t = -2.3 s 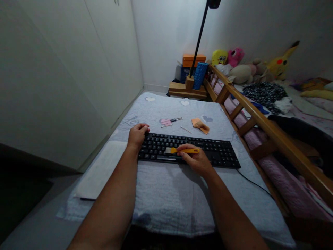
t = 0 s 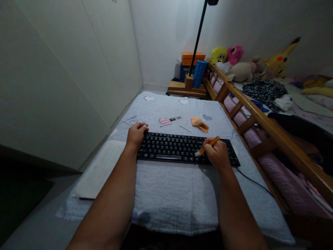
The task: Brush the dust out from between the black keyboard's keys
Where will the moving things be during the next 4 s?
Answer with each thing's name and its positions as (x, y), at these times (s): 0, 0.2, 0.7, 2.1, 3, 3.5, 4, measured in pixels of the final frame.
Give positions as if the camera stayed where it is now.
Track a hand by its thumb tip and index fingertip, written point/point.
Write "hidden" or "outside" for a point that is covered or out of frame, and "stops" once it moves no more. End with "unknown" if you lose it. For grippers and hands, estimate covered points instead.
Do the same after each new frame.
small yellow-handled brush: (208, 146) (213, 144) (215, 144) (178, 153) (182, 151) (185, 150) (185, 149)
right hand: (206, 146)/(205, 149) (212, 145)/(209, 148) (212, 144)/(211, 148) (176, 157)/(173, 156) (179, 153)/(176, 152) stops

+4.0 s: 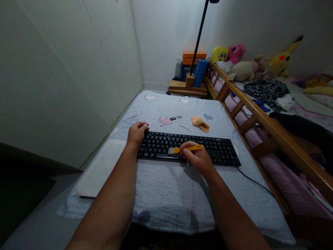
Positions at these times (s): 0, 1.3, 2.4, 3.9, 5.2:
small yellow-handled brush: (186, 149) (207, 145) (204, 147) (216, 148) (222, 141)
right hand: (181, 151)/(179, 151) (206, 144)/(205, 149) (202, 148)/(200, 149) (213, 147)/(214, 152) (220, 138)/(219, 143)

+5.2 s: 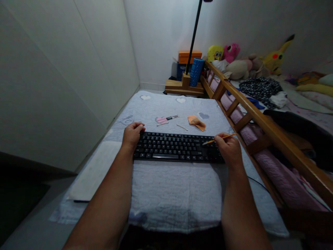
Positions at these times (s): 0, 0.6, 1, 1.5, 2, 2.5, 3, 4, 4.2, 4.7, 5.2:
small yellow-handled brush: (217, 140) (218, 140) (216, 136) (219, 136) (223, 138) (222, 139) (224, 138) (232, 141) (230, 144) (233, 144) (235, 145)
right hand: (216, 136)/(214, 141) (216, 138)/(214, 143) (212, 135)/(211, 137) (217, 134)/(215, 137) (220, 134)/(218, 138) (221, 136)/(218, 140) (223, 134)/(221, 138) (228, 138)/(226, 141) (228, 141)/(225, 145) (230, 141)/(227, 144) (233, 141)/(229, 145)

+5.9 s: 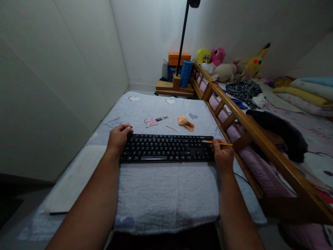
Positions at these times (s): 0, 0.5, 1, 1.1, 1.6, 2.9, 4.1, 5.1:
small yellow-handled brush: (217, 143) (220, 144) (222, 147) (223, 146) (220, 147) (223, 149) (229, 146) (223, 144)
right hand: (215, 140)/(213, 143) (218, 141)/(215, 145) (220, 143)/(217, 149) (220, 142)/(217, 148) (218, 143)/(215, 149) (221, 146)/(219, 153) (227, 142)/(221, 146) (220, 140)/(217, 145)

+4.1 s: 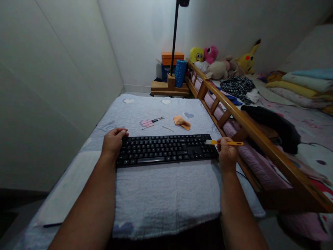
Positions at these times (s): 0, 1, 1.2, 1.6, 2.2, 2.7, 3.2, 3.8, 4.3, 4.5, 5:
right hand: (222, 139)/(217, 143) (216, 138)/(213, 143) (219, 139)/(216, 145) (215, 138)/(213, 140) (218, 139)/(216, 145) (218, 137)/(215, 139) (219, 137)/(216, 140) (218, 137)/(216, 139) (220, 138)/(216, 140) (217, 137)/(214, 139) (219, 138)/(217, 139)

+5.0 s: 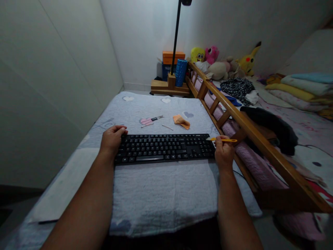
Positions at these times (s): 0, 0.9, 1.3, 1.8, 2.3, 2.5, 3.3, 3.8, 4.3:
small yellow-handled brush: (222, 140) (220, 141) (221, 144) (223, 144) (224, 144) (227, 146) (226, 142) (225, 141) (223, 140)
right hand: (219, 137)/(216, 139) (217, 138)/(215, 141) (222, 141)/(219, 143) (222, 141)/(219, 145) (222, 142)/(219, 146) (225, 142)/(222, 147) (224, 139)/(221, 141) (223, 139)/(220, 141) (220, 138)/(218, 139)

